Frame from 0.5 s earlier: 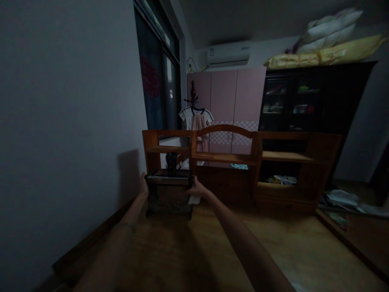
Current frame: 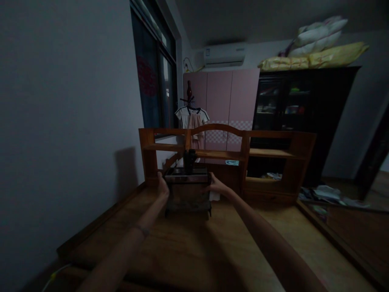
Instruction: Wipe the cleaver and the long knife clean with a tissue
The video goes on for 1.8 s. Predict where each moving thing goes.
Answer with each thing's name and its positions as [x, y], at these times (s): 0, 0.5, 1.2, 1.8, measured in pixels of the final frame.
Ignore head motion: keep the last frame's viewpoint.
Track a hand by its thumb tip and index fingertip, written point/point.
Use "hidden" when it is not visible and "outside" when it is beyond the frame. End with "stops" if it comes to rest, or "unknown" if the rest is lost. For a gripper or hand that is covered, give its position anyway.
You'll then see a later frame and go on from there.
black-framed knife holder with knives: [188, 191] [259, 200] [280, 199] [280, 199]
white tissue: [215, 195] [295, 210] [319, 220] [307, 258]
right hand: [203, 191]/[206, 175] [278, 203]/[272, 182] [307, 207]/[305, 200] [310, 265]/[302, 240]

